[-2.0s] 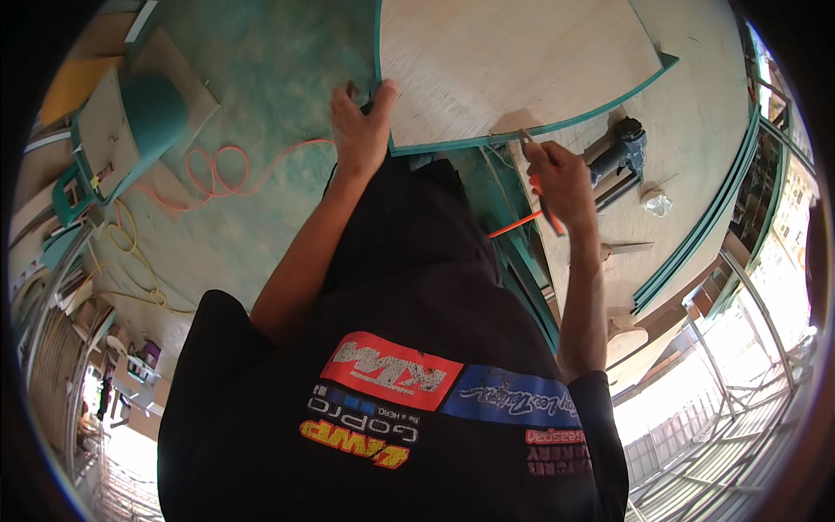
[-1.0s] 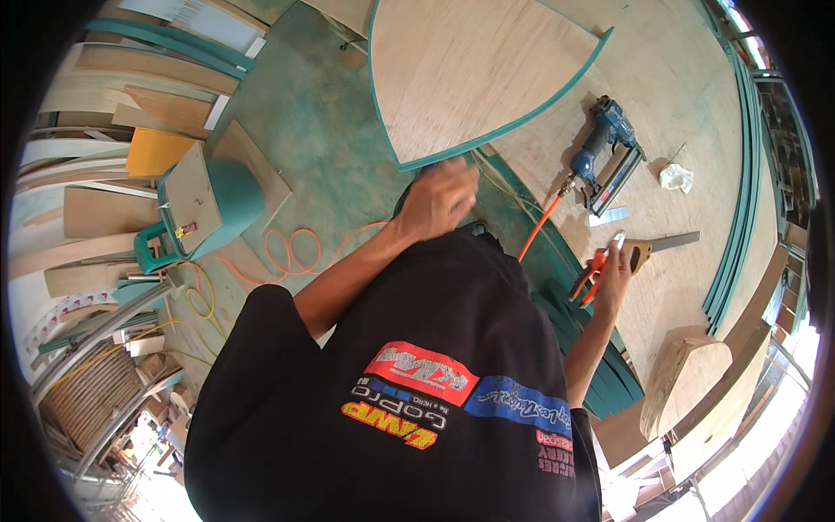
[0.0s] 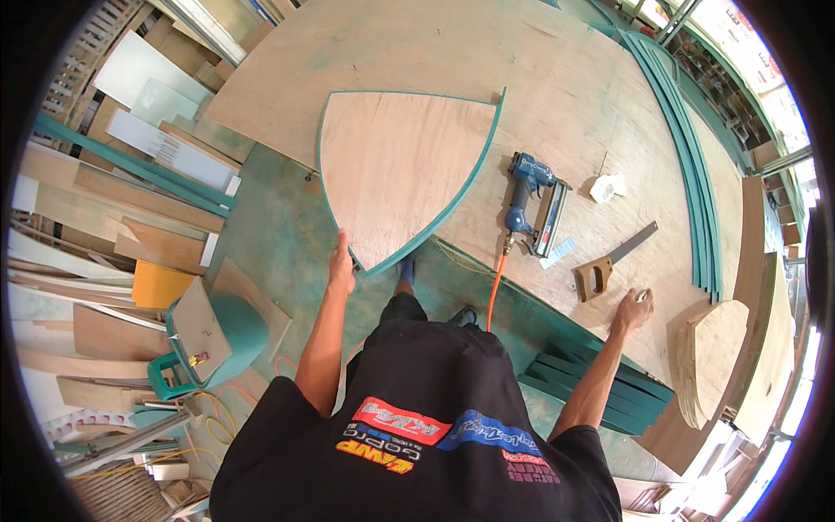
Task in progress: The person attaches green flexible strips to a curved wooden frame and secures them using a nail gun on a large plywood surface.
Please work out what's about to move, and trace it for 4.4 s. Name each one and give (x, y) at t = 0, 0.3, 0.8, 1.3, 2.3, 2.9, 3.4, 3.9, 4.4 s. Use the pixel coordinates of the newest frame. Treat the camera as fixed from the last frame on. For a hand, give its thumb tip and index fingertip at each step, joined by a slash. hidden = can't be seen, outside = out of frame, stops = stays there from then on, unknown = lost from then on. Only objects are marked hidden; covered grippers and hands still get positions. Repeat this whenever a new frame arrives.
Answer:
curved triangular plywood frame with green edging: (401, 167) (392, 175) (390, 183) (403, 166) (438, 139) (438, 138) (436, 140) (435, 141) (423, 149)
blue pneumatic nail gun: (532, 200) (532, 200) (535, 197) (532, 202) (527, 169) (526, 172) (526, 172) (526, 173) (541, 189)
left hand: (340, 230)/(356, 237) (340, 238)/(342, 248) (331, 162)/(326, 160) (482, 148)/(499, 131) (475, 136)/(491, 135) stops
right hand: (634, 290)/(650, 290) (557, 252)/(569, 243) (508, 213)/(548, 198) (506, 219)/(545, 200) (535, 168)/(515, 177) (535, 170)/(515, 181) (531, 170)/(513, 179) (529, 171)/(512, 181) (552, 190)/(532, 196)

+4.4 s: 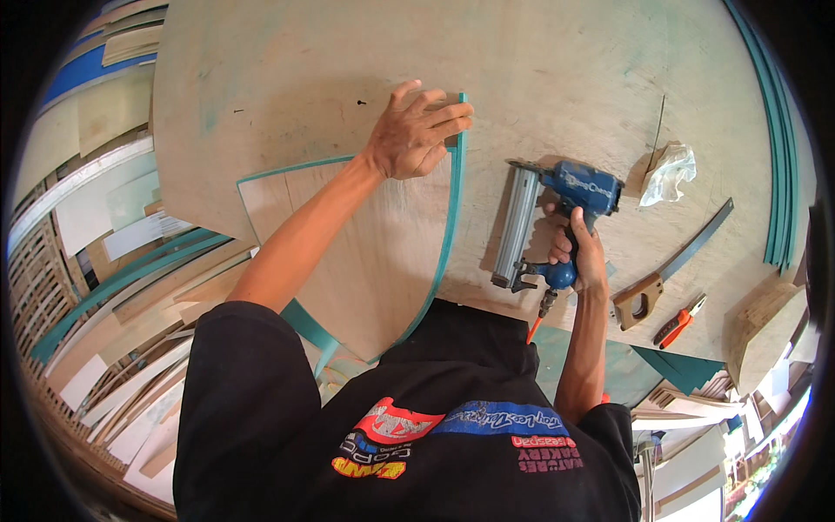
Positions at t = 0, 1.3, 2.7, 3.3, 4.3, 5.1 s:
curved triangular plywood frame with green edging: (367, 245) (354, 236) (303, 320) (269, 217) (267, 284) (310, 268)
blue pneumatic nail gun: (561, 215) (579, 213) stops
left hand: (435, 142)/(465, 126) (286, 291)/(306, 270) (212, 304)/(197, 301) (166, 251)/(181, 230) (141, 234)/(158, 246) (208, 195)/(218, 193)
right hand: (579, 207)/(551, 210) (473, 100)/(488, 106) (539, 210)/(539, 185) (528, 190)/(528, 172) (524, 238)/(525, 218) (546, 308)/(556, 289)

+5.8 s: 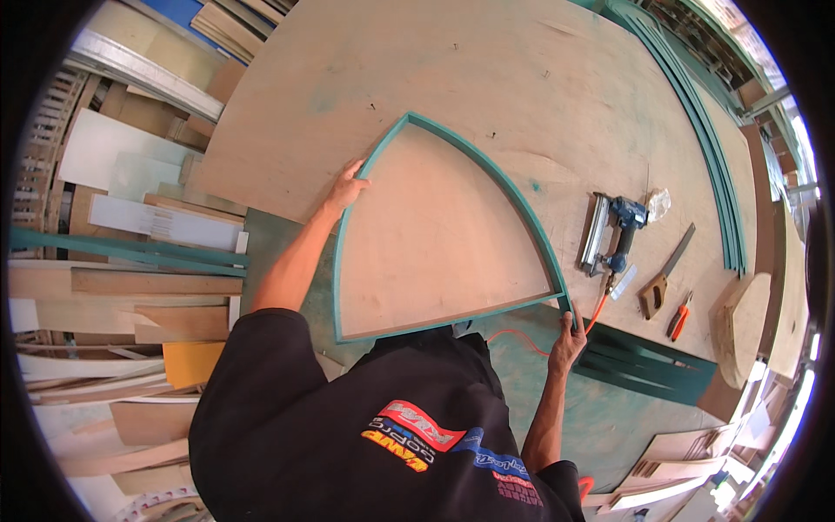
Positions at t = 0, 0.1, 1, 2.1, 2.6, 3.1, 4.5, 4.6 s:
curved triangular plywood frame with green edging: (437, 238) (436, 240) (440, 192) (428, 178) (435, 220) (400, 218) (422, 169) (420, 170)
left hand: (371, 181)/(366, 161) (371, 186)/(364, 165) (360, 195)/(354, 198) (358, 170)/(350, 176) (365, 231)/(357, 241) (350, 274)/(341, 287) (378, 213)/(385, 228) (377, 213)/(385, 229)
right hand: (568, 313)/(570, 303) (562, 318)/(567, 308) (548, 281)/(553, 275) (550, 233)/(561, 230) (495, 270)/(505, 275) (488, 237)/(496, 234) (517, 216)/(528, 208) (515, 215)/(527, 208)

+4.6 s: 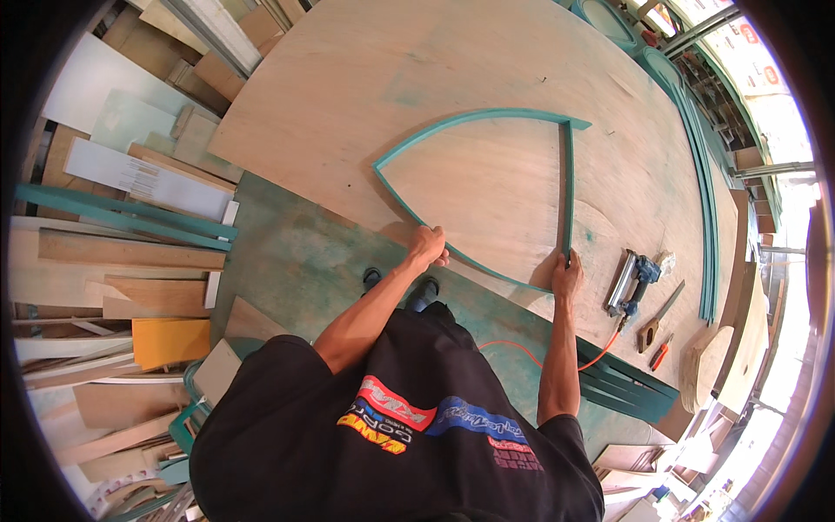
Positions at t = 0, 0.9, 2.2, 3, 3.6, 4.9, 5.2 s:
left hand: (439, 226)/(442, 243) (405, 268)/(398, 289) (269, 322)/(277, 330) (163, 233)/(160, 237) (223, 232)/(222, 233) (606, 300)/(598, 296) (549, 231)/(546, 218)
right hand: (563, 254)/(571, 248) (514, 237)/(521, 223) (316, 235)/(321, 232) (277, 237)/(281, 241) (261, 318)/(266, 318) (518, 390)/(517, 387) (663, 340)/(661, 339)

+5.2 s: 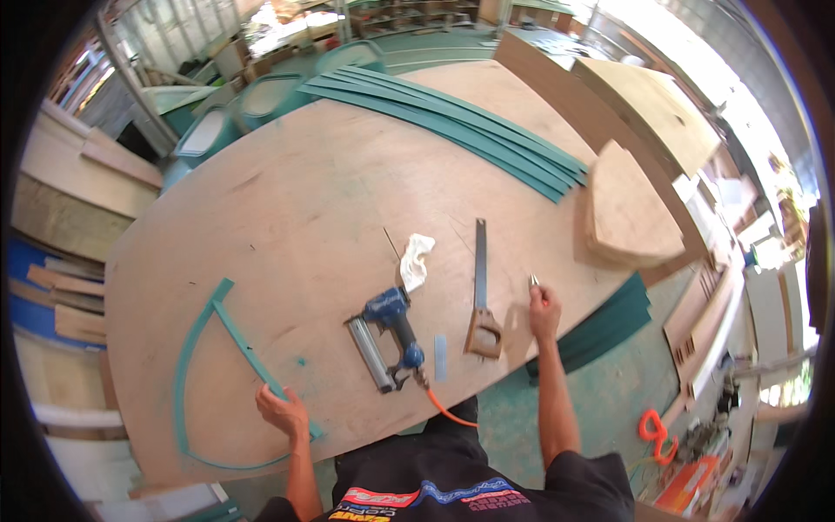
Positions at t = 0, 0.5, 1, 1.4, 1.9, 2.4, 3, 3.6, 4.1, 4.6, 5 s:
curved triangular plywood frame with green edging: (235, 394) (226, 411) (235, 399) stops
blue pneumatic nail gun: (388, 335) (388, 335) (388, 335) (388, 335) (388, 335) (388, 335) (396, 317) (482, 312) (540, 301) (439, 321) (385, 344)
long green flexible strip: hidden hidden (449, 136) (383, 169) (301, 363) (330, 499) outside outside (379, 498) (351, 514) outside
left hand: (282, 391)/(267, 388) (298, 405)/(276, 418) (299, 390)/(278, 398) (298, 388)/(279, 400) (238, 432)/(239, 421) (271, 516)/(270, 514) outside outside outside outside outside
right hand: (535, 290)/(534, 289) (526, 185)/(540, 169) (529, 193)/(536, 174) (508, 266)/(509, 264) (537, 396)/(523, 392) (478, 386)/(475, 372) (408, 305)/(410, 284) (494, 298)/(493, 290) (548, 297)/(551, 294) (450, 318)/(451, 300) (408, 332)/(415, 321)

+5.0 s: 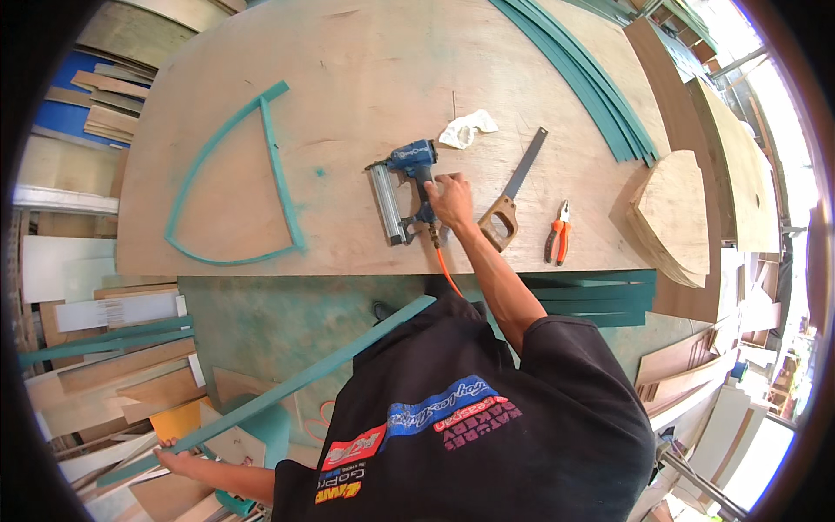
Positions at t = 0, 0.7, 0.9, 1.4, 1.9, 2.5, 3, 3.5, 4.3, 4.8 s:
orange-handled pliers: (558, 234) (558, 234) (558, 234) (558, 234) (574, 229) (590, 230) (590, 230) (590, 230) (590, 230) hidden
blue pneumatic nail gun: (407, 187) (408, 187) (408, 187) (408, 187) (408, 187) (408, 187) (408, 187) (408, 187) (414, 183) (522, 186)
hand saw with wooden handle: (511, 192) (532, 196) (556, 183) (670, 210) (671, 221) stops
long green flexible strip: (277, 393) (301, 349) (314, 329) (304, 340) (308, 346) (317, 344) (316, 351) (303, 356) (310, 340) (301, 331)
silver strip of nails: (452, 223) (452, 223) (452, 223) (452, 223) (452, 223) (490, 208) (614, 220) (449, 140) hidden hidden
crumpled white plastic wrapper: (467, 128) (467, 128) (467, 128) (467, 128) (467, 128) (467, 128) (467, 128) (483, 120) (581, 177) (581, 177)
left hand: (151, 446)/(159, 441) (154, 414)/(160, 413) (163, 397)/(168, 397) (161, 390)/(168, 389) (168, 411)/(176, 405) (190, 425)/(195, 424) (187, 423)/(195, 418) (176, 429)/(182, 426) (213, 371)/(214, 370) (211, 348)/(213, 348)
right hand: (433, 188)/(443, 183) (499, 245)/(509, 233) (535, 233)/(539, 225) (650, 233)/(659, 224) (583, 222)/(594, 214) (477, 226)/(483, 204) (590, 230)/(587, 206) (468, 144)/(453, 123) (429, 187)/(448, 176) (539, 187)/(542, 177)

